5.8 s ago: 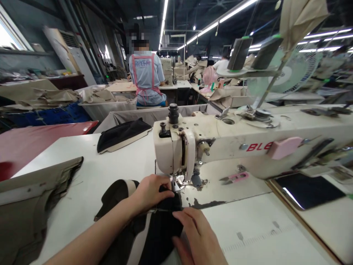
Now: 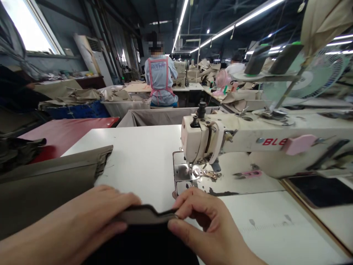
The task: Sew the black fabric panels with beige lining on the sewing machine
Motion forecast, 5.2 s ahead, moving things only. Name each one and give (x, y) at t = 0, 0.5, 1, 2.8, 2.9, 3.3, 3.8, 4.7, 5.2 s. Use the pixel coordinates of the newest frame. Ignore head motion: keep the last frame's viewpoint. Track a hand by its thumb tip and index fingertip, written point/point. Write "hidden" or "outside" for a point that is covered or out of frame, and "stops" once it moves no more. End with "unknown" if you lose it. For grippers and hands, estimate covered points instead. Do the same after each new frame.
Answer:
black fabric panel with beige lining: (149, 239) (162, 228) (164, 225) (161, 187) (158, 188) (156, 191) (161, 190) (157, 191) (152, 179)
right hand: (174, 223)/(181, 228) (181, 208)/(188, 207) (183, 209)/(184, 208) (200, 179)/(193, 184) (199, 179)/(194, 185) (206, 194)/(201, 182) (201, 198)/(199, 203) (204, 205)/(198, 204) (200, 194)/(191, 191)

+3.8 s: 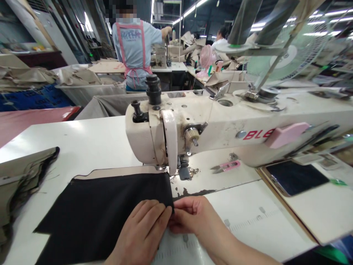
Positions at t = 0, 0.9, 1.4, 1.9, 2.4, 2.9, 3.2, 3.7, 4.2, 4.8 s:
black fabric panel with beige lining: (108, 213) (104, 215) (106, 191) (111, 179) (137, 224) (141, 218) (140, 213) (141, 208) (135, 209) (133, 218)
left hand: (166, 221)/(173, 212) (161, 212)/(168, 204) (154, 178)/(159, 173) (150, 160)/(152, 160) (147, 213)/(161, 196) (165, 181)/(168, 184) (160, 178)/(160, 182) (155, 165)/(155, 169) unknown
right hand: (165, 214)/(165, 217) (172, 218)/(165, 217) (170, 201)/(160, 198) (173, 195)/(161, 182) (168, 241)/(159, 215) (165, 197)/(163, 191) (163, 224)/(159, 203) (168, 234)/(166, 214) (169, 235)/(168, 212) (169, 249)/(162, 220)

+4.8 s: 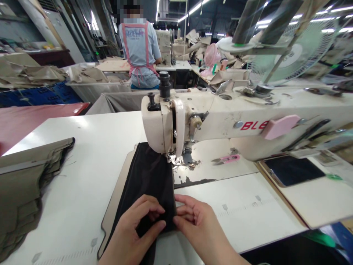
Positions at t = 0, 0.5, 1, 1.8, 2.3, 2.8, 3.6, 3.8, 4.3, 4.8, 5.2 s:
black fabric panel with beige lining: (142, 197) (141, 197) (145, 200) (143, 197) (143, 174) (142, 159) (126, 193) (125, 188) (126, 185) (124, 185) (124, 179)
left hand: (165, 226)/(165, 214) (158, 221)/(165, 218) (167, 243)/(178, 227) (166, 223)/(173, 217) (152, 205)/(171, 203) (154, 178)/(168, 176) (152, 203)/(158, 185) (147, 205)/(164, 189) (172, 169)/(172, 169) (167, 164)/(166, 168) (165, 162)/(165, 165)
right hand: (173, 223)/(167, 201) (170, 228)/(163, 220) (175, 235)/(178, 250) (178, 231)/(170, 232) (178, 202)/(169, 203) (178, 188)/(167, 177) unknown

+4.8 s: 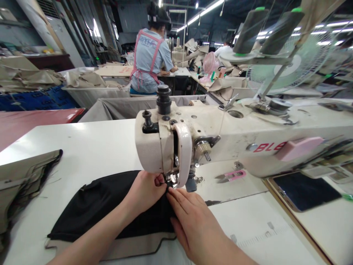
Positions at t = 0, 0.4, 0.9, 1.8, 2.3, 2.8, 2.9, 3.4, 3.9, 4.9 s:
black fabric panel with beige lining: (113, 212) (114, 204) (111, 198) (111, 194) (111, 190) (111, 191) (112, 191) (109, 192) (109, 190) (116, 182)
left hand: (165, 182)/(164, 187) (163, 179)/(163, 184) (156, 170)/(158, 174) unknown
right hand: (176, 218)/(165, 195) (172, 214)/(163, 190) (177, 213)/(164, 191) (181, 218)/(161, 197) (182, 216)/(165, 191) (185, 215)/(166, 191) (185, 214)/(166, 190) (190, 204)/(168, 191) (189, 201)/(169, 186) (189, 202)/(172, 191)

